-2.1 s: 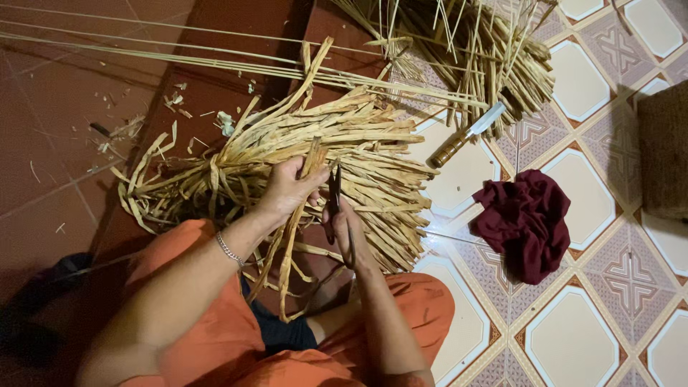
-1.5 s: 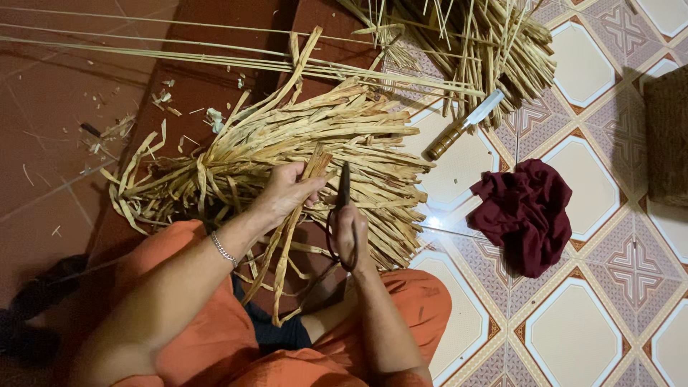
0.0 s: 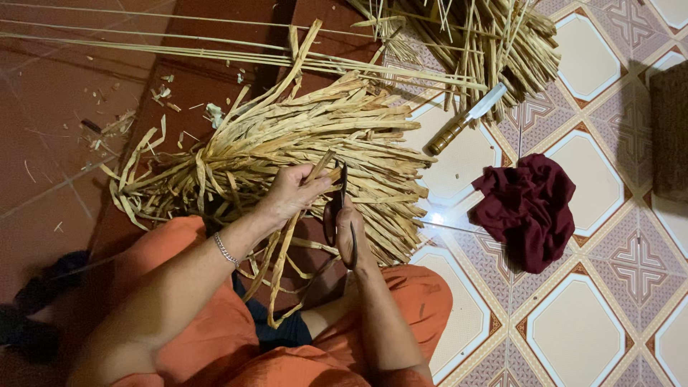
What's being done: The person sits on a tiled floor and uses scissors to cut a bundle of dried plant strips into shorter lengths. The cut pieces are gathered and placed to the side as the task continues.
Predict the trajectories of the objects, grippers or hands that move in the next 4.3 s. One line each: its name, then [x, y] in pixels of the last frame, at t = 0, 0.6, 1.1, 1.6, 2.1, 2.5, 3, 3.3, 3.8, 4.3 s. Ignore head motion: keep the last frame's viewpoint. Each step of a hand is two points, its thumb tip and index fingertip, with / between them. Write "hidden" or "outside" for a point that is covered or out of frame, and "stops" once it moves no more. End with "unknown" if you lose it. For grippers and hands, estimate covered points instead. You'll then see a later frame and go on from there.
black metal scissors: [343, 200] [342, 200] [337, 200] [344, 201] [364, 193] [393, 196] [368, 189] [337, 201] [339, 192] [343, 192]
small bunch of dried plant strips: [297, 206] [296, 210] [292, 212] [301, 214] [305, 207] [301, 206] [301, 195] [298, 193] [301, 192] [301, 198]
left hand: [328, 182]/[330, 183] [320, 170]/[320, 174] [318, 174]/[319, 178] [326, 182]/[326, 188] [322, 185]/[329, 169] [321, 183]/[329, 182] [329, 165]/[327, 177] [327, 163]/[327, 169] [327, 167]/[323, 170] [331, 178]/[329, 182]
right hand: [348, 210]/[327, 195] [346, 214]/[330, 194] [334, 208]/[333, 197] [351, 206]/[331, 213] [349, 194]/[351, 187] [405, 189]/[387, 192] [341, 195]/[355, 186] [316, 215]/[325, 202] [341, 198]/[327, 182] [344, 201]/[332, 199]

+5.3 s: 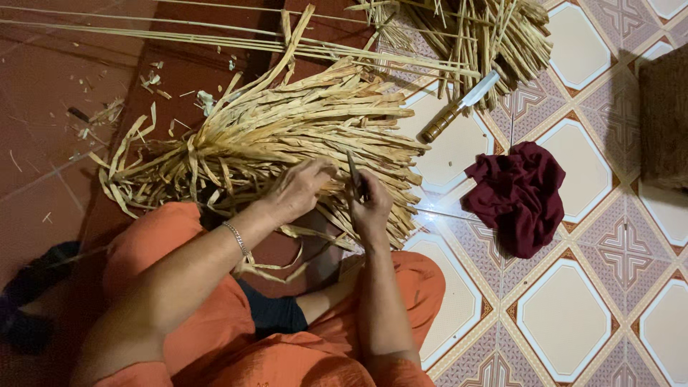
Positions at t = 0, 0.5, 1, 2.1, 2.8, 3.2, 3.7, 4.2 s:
black metal scissors: [358, 183] [386, 174] [348, 185] [369, 177] [369, 170] [377, 188] [364, 181] [336, 184]
small bunch of dried plant strips: [306, 187] [300, 194] [298, 194] [292, 175] [299, 176] [298, 170] [303, 178] [294, 176]
left hand: [318, 179]/[334, 175] [325, 185]/[323, 197] [330, 178]/[325, 175] [313, 157]/[311, 169] [320, 170]/[319, 171] [320, 166]/[312, 177] [329, 171]/[321, 181] [318, 157]/[316, 162]
right hand: [346, 187]/[357, 171] [365, 174]/[369, 165] [323, 187]/[333, 179] [363, 176]/[355, 186] [365, 173]/[373, 158] [362, 176]/[370, 170] [342, 183]/[350, 176] [329, 186]/[320, 180]

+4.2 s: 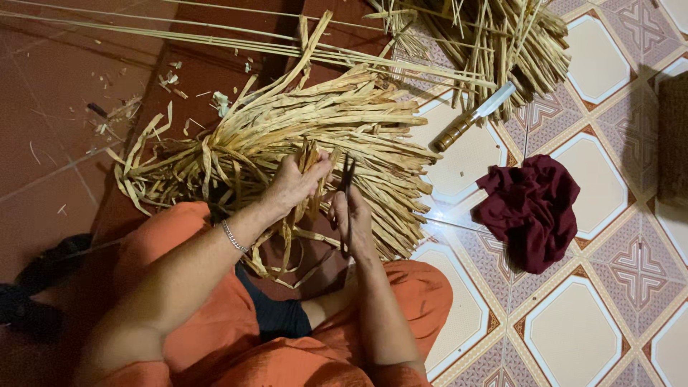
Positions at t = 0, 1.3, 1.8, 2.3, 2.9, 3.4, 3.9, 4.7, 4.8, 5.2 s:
black metal scissors: [346, 190] [364, 178] [380, 185] [367, 187] [339, 195] [347, 194] [345, 193] [380, 184] [375, 186] [361, 179]
small bunch of dried plant strips: [305, 181] [313, 172] [319, 178] [320, 196] [298, 169] [307, 180] [310, 180] [307, 175] [302, 165] [338, 187]
left hand: [330, 162]/[328, 168] [333, 174]/[329, 163] [325, 182]/[325, 179] [332, 207]/[328, 203] [322, 149]/[320, 153] [333, 175]/[321, 168] [337, 175]/[333, 170] [331, 158]/[329, 174] [326, 149]/[323, 158] [364, 177]/[360, 183]
right hand: [339, 192]/[331, 185] [357, 180]/[363, 169] [367, 174]/[365, 182] [346, 181]/[358, 176] [319, 199]/[324, 191] [341, 190]/[333, 183] [341, 195]/[336, 194] [365, 184]/[378, 189] [368, 195]/[390, 174] [310, 223]/[327, 179]

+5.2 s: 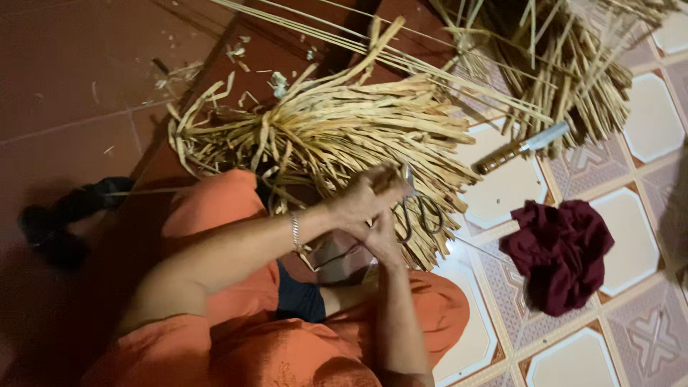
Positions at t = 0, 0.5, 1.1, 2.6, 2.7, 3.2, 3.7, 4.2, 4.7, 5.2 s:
large tied bundle of dried plant strips: [344, 133] [350, 135] [357, 133] [368, 159] [369, 158] [360, 151] [356, 141] [353, 145] [354, 144] [348, 146]
small bunch of dried plant strips: [381, 196] [445, 200] [505, 194] [364, 190] [365, 189] [369, 190] [373, 184] [379, 180] [369, 181] [455, 192]
left hand: [410, 192]/[403, 197] [280, 126]/[288, 98] [266, 149]/[274, 129] [324, 216]/[333, 210] [323, 233]/[333, 225] [331, 208]/[305, 150] [304, 165]/[317, 145] [297, 186]/[296, 146] [313, 188]/[317, 157] [277, 147]/[288, 128]
right hand: [346, 225]/[370, 186] [467, 191]/[460, 189] [540, 192]/[531, 189] [342, 193]/[348, 184] [343, 195]/[345, 189] [349, 192]/[354, 195] [353, 185]/[366, 176] [362, 183]/[357, 182] [346, 184]/[349, 183] [446, 181]/[446, 176]

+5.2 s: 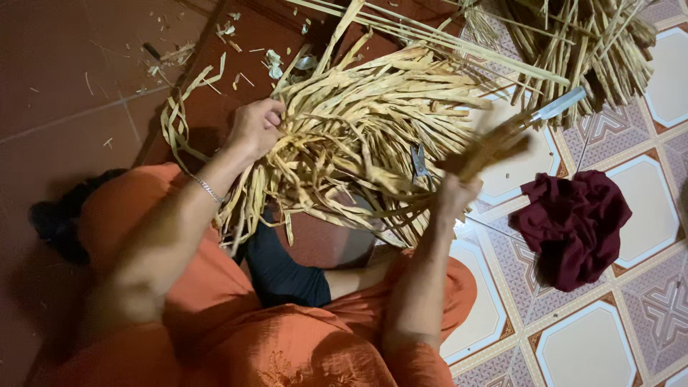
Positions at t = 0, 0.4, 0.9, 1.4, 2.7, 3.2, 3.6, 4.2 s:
large tied bundle of dried plant strips: [349, 127] [348, 124] [346, 126] [345, 126] [342, 127] [346, 116] [356, 147] [377, 148]
small bunch of dried plant strips: [462, 170] [392, 169] [379, 160] [372, 163] [388, 165] [364, 183] [369, 178] [381, 181]
left hand: [275, 132]/[285, 112] [309, 174]/[268, 111] [282, 167]/[283, 122] [291, 153]/[301, 140] [288, 175]/[272, 146] [284, 126]/[288, 124] [323, 219]/[341, 190] [326, 215]/[333, 174]
right hand: [452, 159]/[452, 154] [373, 169]/[373, 161] [356, 163]/[357, 162] [347, 172]/[355, 174] [363, 165]/[367, 156] [341, 186]/[337, 187] [343, 174]/[344, 178] [361, 177]/[355, 167]

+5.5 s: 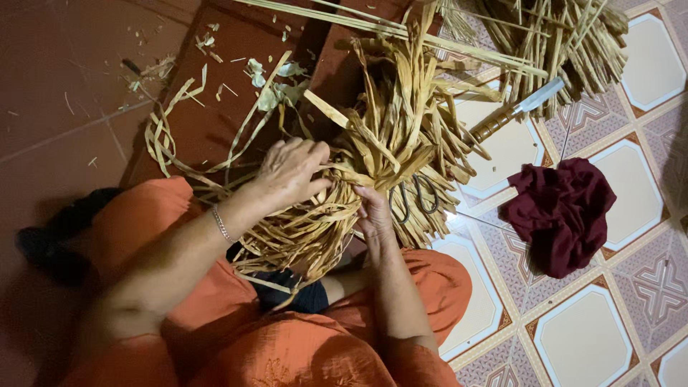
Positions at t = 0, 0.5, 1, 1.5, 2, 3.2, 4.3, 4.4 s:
large tied bundle of dried plant strips: [371, 156] [366, 152] [369, 152] [373, 155] [366, 154] [370, 152] [349, 138] [347, 138]
small bunch of dried plant strips: [385, 183] [384, 180] [386, 179] [395, 179] [385, 177] [385, 173] [366, 172] [376, 169]
left hand: [323, 185]/[318, 162] [324, 171]/[322, 159] [330, 156]/[326, 160] [282, 118]/[289, 98] [326, 156]/[316, 164] [276, 147]/[292, 165] [331, 209]/[303, 159] [324, 201]/[306, 149]
right hand: [356, 182]/[351, 178] [353, 186]/[354, 182] [355, 184]/[361, 167] [365, 183]/[373, 163] [353, 182]/[358, 160] [355, 178]/[363, 167] [345, 181]/[356, 161] [361, 173]/[365, 154]

